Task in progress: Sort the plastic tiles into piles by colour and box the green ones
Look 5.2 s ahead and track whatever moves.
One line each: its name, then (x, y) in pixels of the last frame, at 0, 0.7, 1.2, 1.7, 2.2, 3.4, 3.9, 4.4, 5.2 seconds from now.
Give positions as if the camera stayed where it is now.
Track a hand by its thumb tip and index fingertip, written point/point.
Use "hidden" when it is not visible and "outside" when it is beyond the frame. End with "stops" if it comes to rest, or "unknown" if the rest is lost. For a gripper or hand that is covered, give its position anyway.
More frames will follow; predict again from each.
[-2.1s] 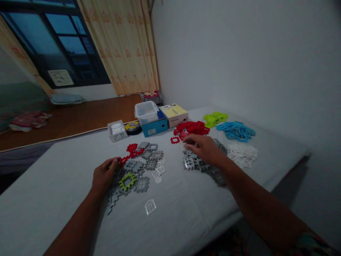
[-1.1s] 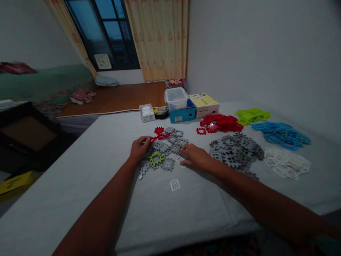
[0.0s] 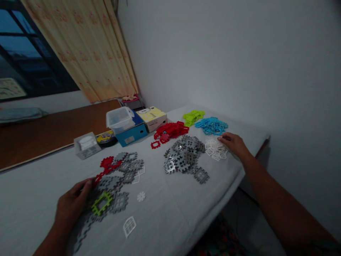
small green tile: hidden (83, 191) (81, 194) (84, 191) (85, 190) (86, 190) (87, 189) (87, 189) (87, 199)
grey toothed tile: (129, 176) (129, 176) (132, 176) (175, 143) (180, 145) hidden hidden hidden hidden
left hand: (92, 182)/(94, 181) (81, 184)/(86, 181) (76, 187)/(83, 183) (82, 186)/(87, 184) (82, 187)/(85, 184) (84, 186)/(89, 183) (84, 187)/(87, 185) (84, 186)/(87, 185) (79, 185)/(86, 182)
right hand: (219, 138)/(221, 140) (179, 147)/(177, 144) (138, 176)/(136, 171) (176, 137)/(175, 138) (181, 137)/(181, 136) (202, 151)/(200, 143) (212, 137)/(210, 134) (210, 144)/(209, 140) (117, 171)/(117, 168)

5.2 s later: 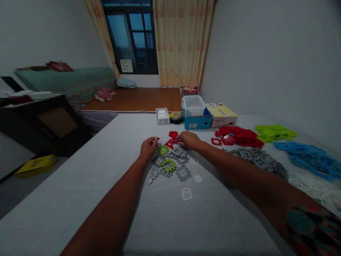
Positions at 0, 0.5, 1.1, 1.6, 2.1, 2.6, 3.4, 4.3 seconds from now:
red square tile: (173, 134) (173, 134) (173, 134) (173, 134) (173, 134) (173, 134) (173, 134) (198, 128)
red toothed tile: (176, 140) (187, 131) hidden hidden hidden hidden hidden hidden
small red tile: hidden (183, 139) (183, 139) (183, 139) (184, 139) (238, 123) hidden hidden
grey square tile: hidden (185, 136) (185, 136) (178, 134) (177, 142) stops
right hand: (180, 144)/(180, 141) (194, 132)/(191, 131) (202, 134)/(200, 134) (181, 134)/(178, 132) (187, 142)/(182, 137) (239, 123)/(240, 123) (219, 129)/(216, 126) (198, 125)/(199, 123)

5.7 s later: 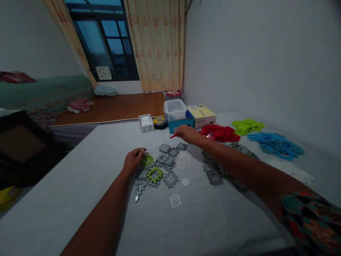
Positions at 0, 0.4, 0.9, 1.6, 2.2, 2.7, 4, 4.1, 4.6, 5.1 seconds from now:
green square frame tile: (155, 175) (155, 175) (155, 175) (155, 175) (155, 175) (155, 175) (155, 175) (155, 175) (151, 184) (223, 127)
red triangle tile: (174, 135) (220, 124) hidden hidden hidden hidden hidden hidden hidden hidden
right hand: (178, 136)/(176, 136) (217, 124)/(217, 123) (166, 157)/(165, 149) (195, 148)/(190, 144) (228, 136)/(223, 135) (181, 177)/(175, 168) (202, 158)/(196, 155) (191, 171)/(185, 168) (156, 192)/(147, 179) (218, 129)/(218, 126)

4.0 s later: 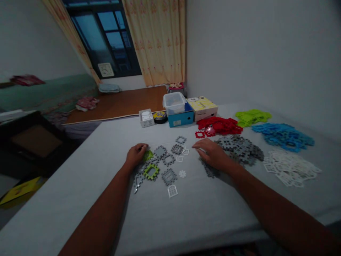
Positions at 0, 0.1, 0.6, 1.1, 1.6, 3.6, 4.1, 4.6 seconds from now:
green square frame tile: (151, 171) (151, 171) (149, 175) (222, 119) (252, 110) hidden hidden hidden
dark grey lattice tile: (177, 149) (177, 149) (177, 149) (177, 149) (177, 149) (177, 149) (177, 148) (187, 137)
right hand: (199, 150)/(193, 148) (188, 163)/(183, 161) (155, 183)/(147, 171) (218, 121)/(218, 118) (247, 111)/(255, 107) unknown

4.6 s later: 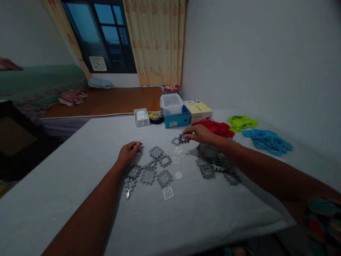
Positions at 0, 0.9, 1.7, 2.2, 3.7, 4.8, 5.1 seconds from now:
small white window tile: (178, 151) (178, 151) (178, 151) (178, 151) (179, 152) (275, 157) hidden
dark grey lattice tile: (184, 139) (231, 142) hidden hidden hidden hidden hidden
solid grey square tile: (156, 153) (156, 153) (156, 154) (224, 146) (222, 150) stops
right hand: (185, 138)/(183, 138) (231, 134)/(227, 133) (157, 159)/(155, 150) (219, 150)/(217, 141) (184, 153)/(178, 151) (273, 158)/(269, 154) (223, 152)/(217, 147)

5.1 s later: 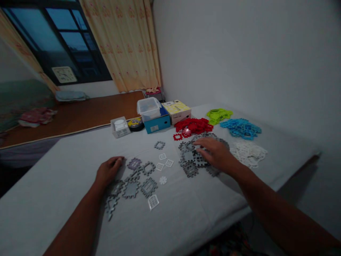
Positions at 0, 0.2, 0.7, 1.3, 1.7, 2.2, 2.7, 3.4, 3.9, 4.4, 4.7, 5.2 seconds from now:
white arched window tile: (153, 202) (153, 202) (153, 202) (153, 202) (153, 202) (154, 204) (190, 160) hidden hidden hidden hidden hidden
white square window tile: (169, 163) (169, 163) (166, 163) (238, 147) hidden hidden hidden hidden hidden hidden hidden hidden
grey square frame tile: (149, 169) (149, 169) (149, 169) (149, 169) (149, 169) (149, 169) (149, 169) (149, 169) (149, 169) (149, 169) (149, 169) (161, 161)
left hand: (122, 159)/(124, 159) (122, 160)/(125, 159) (123, 160)/(125, 160) (123, 160)/(124, 159) (122, 160)/(125, 159) (123, 160)/(126, 160) (141, 163)/(143, 160) (144, 164)/(146, 161) (132, 160)/(135, 158) stops
right hand: (200, 149)/(194, 145) (173, 164)/(168, 160) (171, 169)/(167, 168) (241, 148)/(240, 146) (200, 160)/(197, 156) (155, 209)/(154, 202) (194, 158)/(191, 155) (206, 149)/(202, 146) (163, 171)/(162, 168) (157, 175)/(156, 169) (159, 174)/(156, 165) (165, 159)/(165, 156)

